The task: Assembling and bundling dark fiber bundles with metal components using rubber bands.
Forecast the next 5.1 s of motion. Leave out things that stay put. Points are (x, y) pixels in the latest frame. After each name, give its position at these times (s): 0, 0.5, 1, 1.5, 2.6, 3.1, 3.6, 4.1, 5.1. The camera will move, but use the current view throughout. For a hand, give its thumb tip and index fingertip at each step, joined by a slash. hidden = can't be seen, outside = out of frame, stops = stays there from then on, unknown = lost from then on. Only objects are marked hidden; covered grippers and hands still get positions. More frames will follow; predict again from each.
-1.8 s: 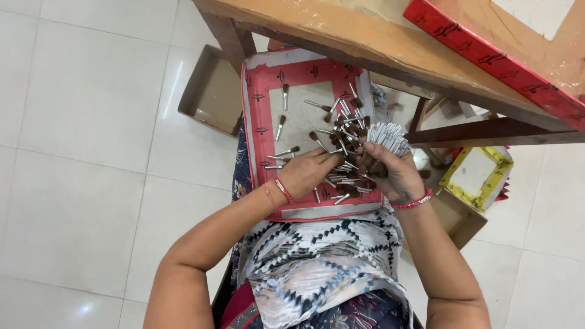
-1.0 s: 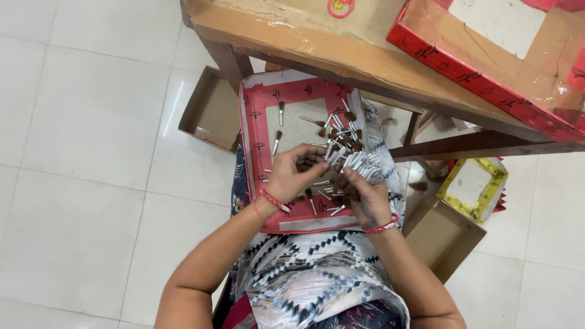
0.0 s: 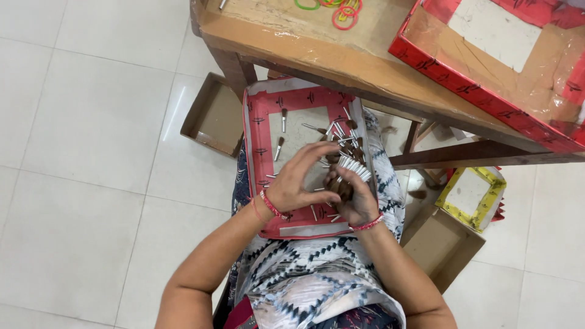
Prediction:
large bundle of brown brush heads with metal ferrules: (347, 177) (349, 174) (326, 213) (408, 187) (352, 181) (357, 173) (351, 181) (339, 193) (368, 181)
left hand: (338, 207)/(338, 155) (326, 195)/(332, 163) (325, 234)/(342, 200) (345, 188)/(356, 178) (321, 171)/(325, 160) (340, 182)/(328, 156) (330, 178)/(330, 164) (336, 226)/(352, 165) (325, 164)/(323, 157)
right hand: (344, 170)/(334, 168) (344, 172)/(336, 168) (311, 217)/(307, 199) (398, 181)/(393, 174) (347, 181)/(344, 172) (352, 174)/(344, 169) (341, 185)/(338, 175) (330, 197)/(325, 183) (356, 179)/(357, 170)

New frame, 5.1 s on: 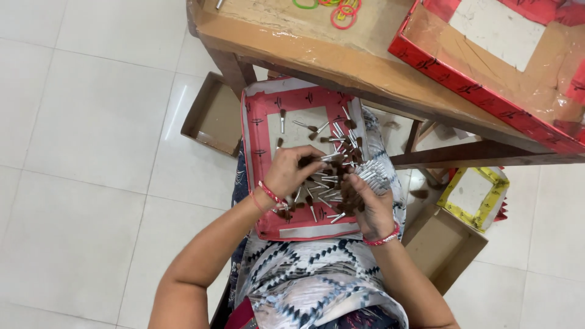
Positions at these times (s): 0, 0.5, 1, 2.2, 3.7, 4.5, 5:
large bundle of brown brush heads with metal ferrules: (367, 181) (356, 174) (358, 177) (357, 173) (366, 168) (338, 188) (334, 196)
left hand: (323, 164)/(321, 158) (313, 185)/(322, 175) (340, 174)/(349, 159) (339, 187)/(339, 161) (345, 189)/(343, 179) (336, 218)/(351, 162) (330, 221)/(355, 183)
right hand: (354, 179)/(355, 170) (350, 173)/(348, 168) (350, 182)/(347, 173) (347, 173)/(343, 167) (366, 158)/(360, 154) (322, 201)/(321, 177) (324, 198)/(327, 173)

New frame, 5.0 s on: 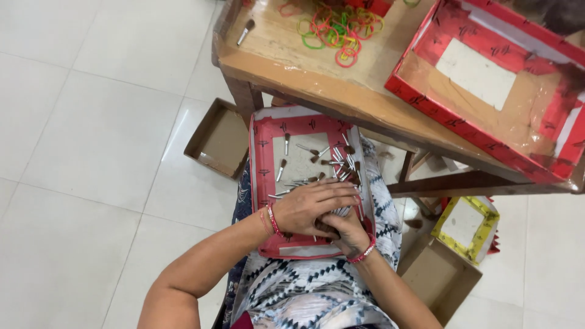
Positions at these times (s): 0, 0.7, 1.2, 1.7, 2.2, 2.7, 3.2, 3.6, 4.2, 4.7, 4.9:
large bundle of brown brush heads with metal ferrules: (335, 214) (336, 223) (344, 209) (343, 210) (343, 214) (343, 206) (376, 131) (360, 148) (348, 178) (355, 183) (355, 185)
dark rubber band: hidden hidden hidden hidden hidden hidden (299, 51) (305, 151) (320, 186) hidden hidden
left hand: (331, 237)/(358, 201) (329, 240)/(351, 213) (307, 43)/(292, 16) (313, 44)/(316, 31) (276, 13)/outside (306, 17)/(307, 12) (314, 56)/(310, 33) (288, 143)/(292, 141) (310, 190)/(321, 191) (278, 18)/(286, 4) (279, 7)/(285, 3)
right hand: (325, 216)/(329, 193) (328, 220)/(329, 196) (332, 218)/(333, 209) (331, 220)/(335, 205) (331, 225)/(335, 210) (331, 218)/(333, 202) (360, 134)/(366, 118) (346, 161)/(347, 134) (333, 188)/(333, 177) (339, 194)/(340, 183) (340, 195)/(343, 181)

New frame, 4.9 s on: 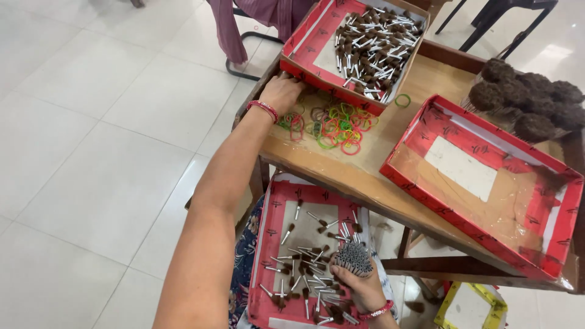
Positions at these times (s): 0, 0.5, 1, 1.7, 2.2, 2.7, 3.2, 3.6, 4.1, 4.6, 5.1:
large bundle of brown brush heads with metal ferrules: (353, 260) (360, 249) (361, 234) (352, 253) (340, 253) (344, 258) (362, 268) (364, 270) (375, 278) (427, 233) (421, 169)
empty red cardboard box lid: (475, 177) (475, 177) (475, 177) (475, 177) (475, 177) (475, 177) (475, 177) (461, 167) (527, 98) (360, 30) (360, 30)
green rubber band: hidden (292, 90) (317, 224) (319, 249) (337, 270) hidden hidden hidden hidden hidden hidden
left hand: (294, 92)/(300, 89) (292, 96)/(295, 85) (312, 218)/(319, 201) (312, 280)/(316, 236) (341, 285)/(340, 229) (336, 296)/(358, 243) (364, 303)/(392, 259) (383, 181)/(390, 179) (403, 140)/(409, 136) (385, 112)/(380, 72) (418, 190)/(429, 155)
right hand: (338, 269)/(341, 254) (346, 258)/(348, 243) (338, 246)/(351, 219) (332, 262)/(342, 242) (325, 259)/(345, 235) (326, 271)/(332, 242) (349, 271)/(353, 245) (351, 283)/(355, 259) (359, 284)/(367, 266) (415, 242)/(421, 213) (424, 187)/(434, 146)

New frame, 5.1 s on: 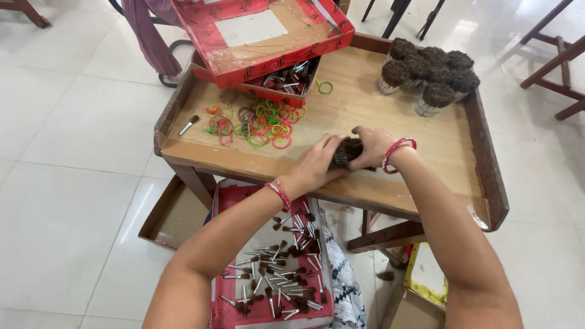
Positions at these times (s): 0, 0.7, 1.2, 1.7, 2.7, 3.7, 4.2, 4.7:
large bundle of brown brush heads with metal ferrules: (346, 153) (350, 148) (346, 152) (350, 140) (349, 154) (348, 160) (339, 147) (355, 154)
left hand: (346, 173)/(348, 138) (373, 138)/(362, 143) (351, 161)/(352, 151) (374, 146)/(357, 111) (354, 156)/(346, 145) (345, 147)/(343, 146) (340, 160)/(345, 140) (358, 166)/(366, 138)
right hand: (354, 169)/(357, 129) (380, 152)/(380, 148) (385, 151)/(385, 146) (387, 153)/(388, 147) (353, 161)/(352, 146) (346, 162)/(351, 154) (371, 164)/(377, 157) (369, 189)/(374, 185)

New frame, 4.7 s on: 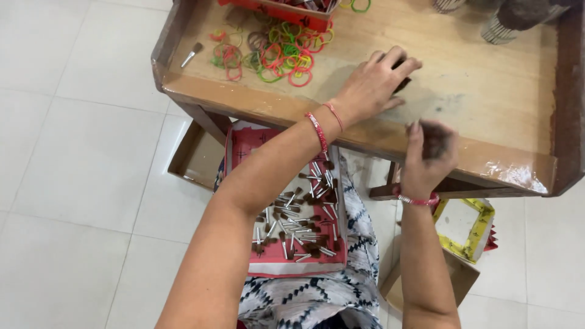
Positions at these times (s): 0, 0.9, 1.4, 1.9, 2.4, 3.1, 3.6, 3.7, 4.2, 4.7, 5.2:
large bundle of brown brush heads with metal ferrules: (399, 80) (395, 65) stops
small bunch of brown brush heads with metal ferrules: hidden (313, 192) (319, 203) (318, 201) (315, 199) (316, 205) (316, 205) (319, 203) (322, 207) (320, 201) (317, 205)
left hand: (401, 97)/(416, 58) (308, 189)/(311, 177) (309, 187)/(307, 176) (306, 194)/(305, 185) (301, 206)/(303, 194) (306, 174)/(309, 167) (298, 198)/(306, 186) (304, 213)/(312, 205) (318, 192)/(328, 185) (297, 222)/(308, 216) (300, 205)/(299, 197)
right hand: (412, 125)/(419, 121) (310, 199)/(311, 183) (329, 196)/(320, 194) (324, 199)/(316, 193) (323, 190)/(312, 185) (318, 198)/(311, 200) (321, 202)/(308, 201) (321, 202)/(311, 197) (318, 205)/(312, 206) (321, 200)/(312, 196) (317, 201)/(311, 196)

